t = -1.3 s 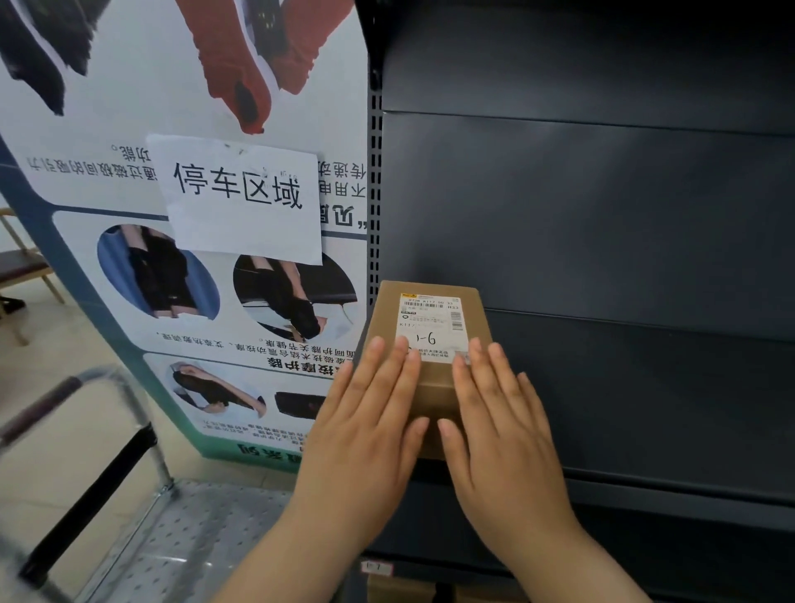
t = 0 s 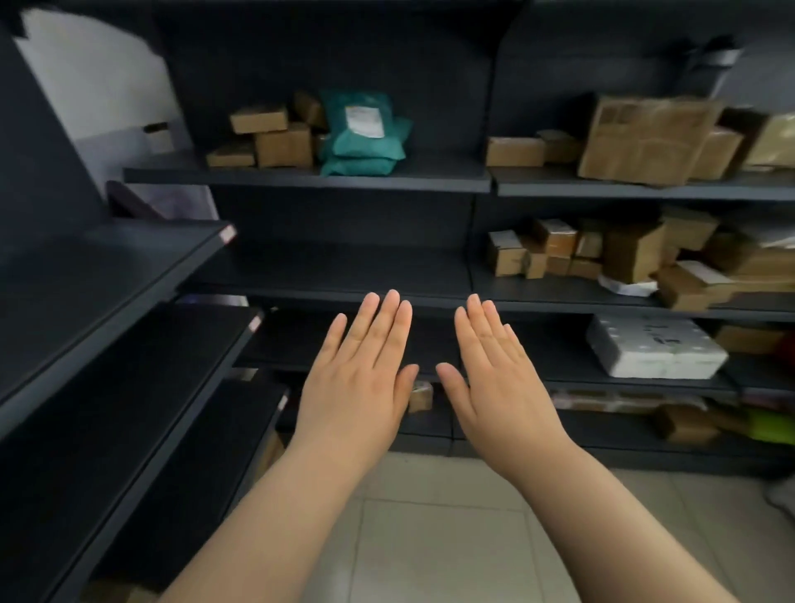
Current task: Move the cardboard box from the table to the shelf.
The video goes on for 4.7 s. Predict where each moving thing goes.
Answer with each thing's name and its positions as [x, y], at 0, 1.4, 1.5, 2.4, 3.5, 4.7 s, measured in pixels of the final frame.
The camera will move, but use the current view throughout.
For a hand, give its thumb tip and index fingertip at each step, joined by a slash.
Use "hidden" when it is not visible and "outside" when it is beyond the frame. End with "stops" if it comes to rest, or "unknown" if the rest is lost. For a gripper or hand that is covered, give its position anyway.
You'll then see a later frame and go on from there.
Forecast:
left hand: [408, 364]/[392, 305] outside outside outside outside outside
right hand: [443, 357]/[468, 292] outside outside outside outside outside

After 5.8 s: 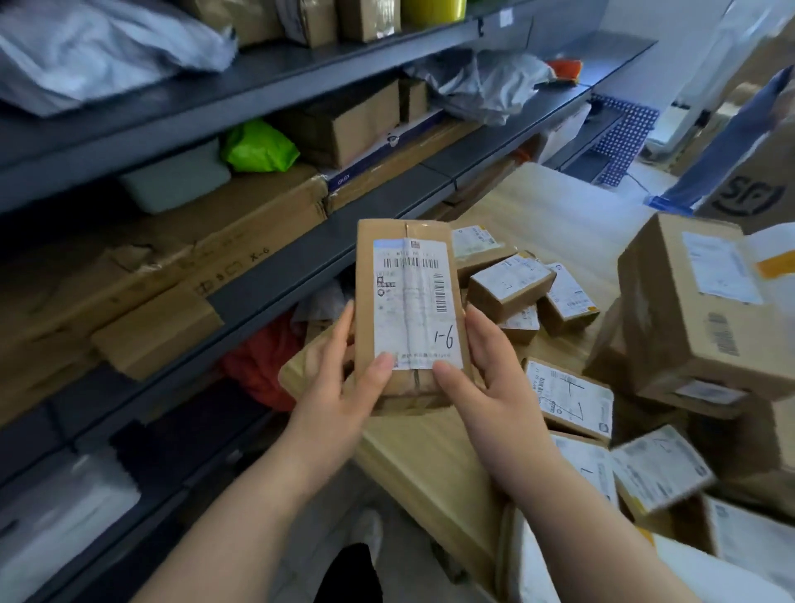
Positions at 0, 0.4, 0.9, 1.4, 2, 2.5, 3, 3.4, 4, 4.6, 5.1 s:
narrow taped cardboard box marked 1-6: [410, 311] [252, 452] hidden hidden hidden hidden hidden hidden hidden hidden hidden
left hand: [390, 352]/[356, 286] outside/[90, 472] unknown
right hand: [434, 363]/[464, 299] [291, 585]/[346, 440] unknown

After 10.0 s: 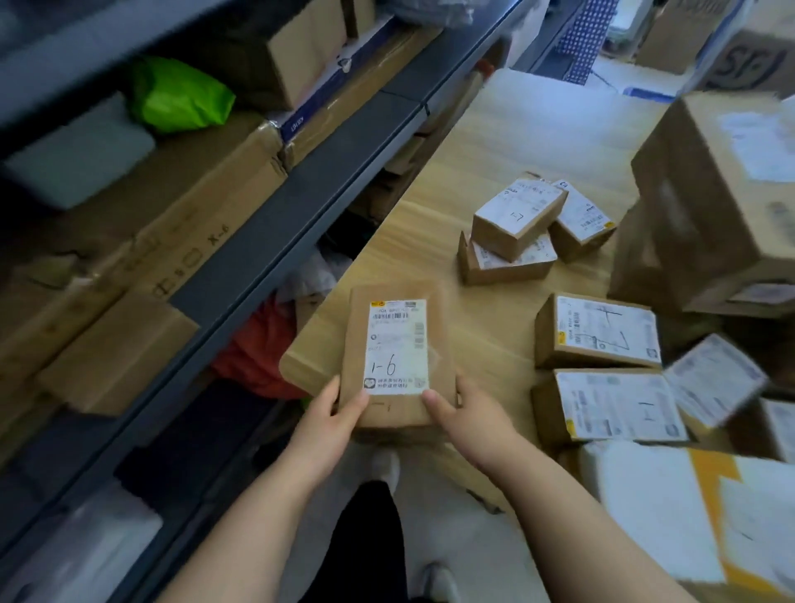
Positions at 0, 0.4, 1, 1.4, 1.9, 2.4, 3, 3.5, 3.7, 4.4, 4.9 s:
wide cardboard box marked 1-6 with yellowish label: [395, 354] [346, 467] hidden hidden hidden hidden hidden hidden hidden hidden hidden
left hand: [375, 390]/[370, 371] [293, 534]/[277, 502] unknown
right hand: [423, 389]/[444, 367] [385, 480]/[427, 481] unknown

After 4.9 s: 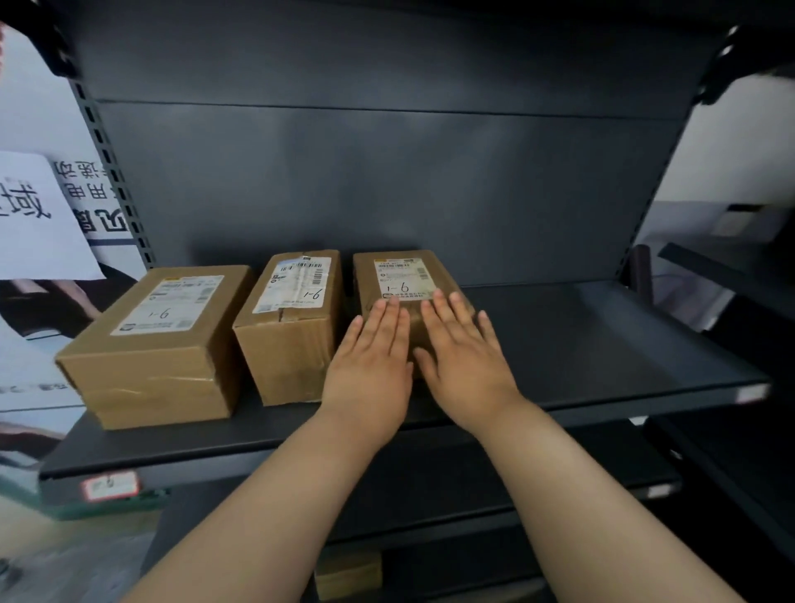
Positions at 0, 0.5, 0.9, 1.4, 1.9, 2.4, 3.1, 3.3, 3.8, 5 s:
wide cardboard box marked 1-6 with yellowish label: [407, 298] [411, 325] stops
left hand: [415, 349]/[402, 293] [614, 522]/[619, 435] unknown
right hand: [416, 341]/[427, 290] [649, 554]/[675, 475] unknown

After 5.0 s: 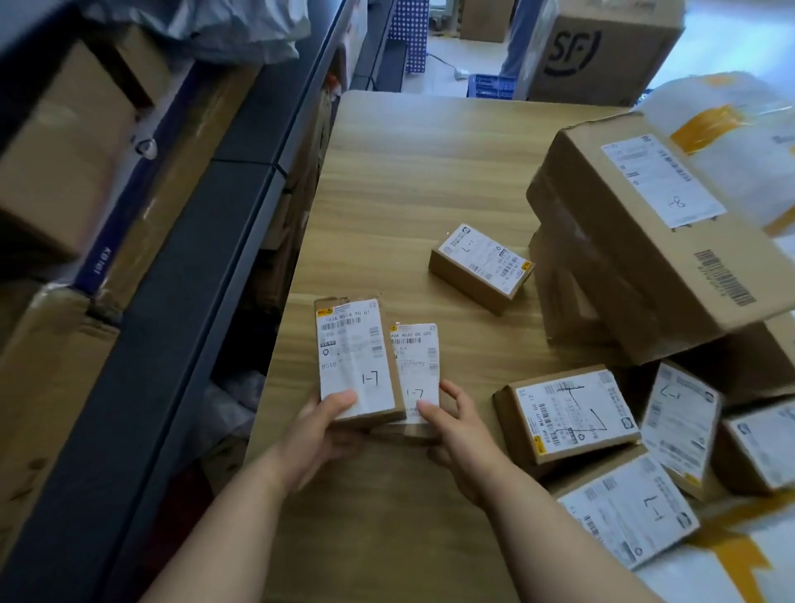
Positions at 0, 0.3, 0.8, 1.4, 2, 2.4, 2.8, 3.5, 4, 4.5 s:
small cardboard box marked 1-7: [356, 361] [295, 388] hidden hidden hidden hidden hidden hidden hidden hidden
small cardboard box marked 1-7 with logo on label: [415, 377] [420, 361] outside hidden hidden hidden hidden hidden hidden hidden
left hand: [358, 397]/[361, 380] [289, 434]/[308, 398] unknown
right hand: [412, 399]/[427, 381] [439, 406]/[454, 370] outside unknown

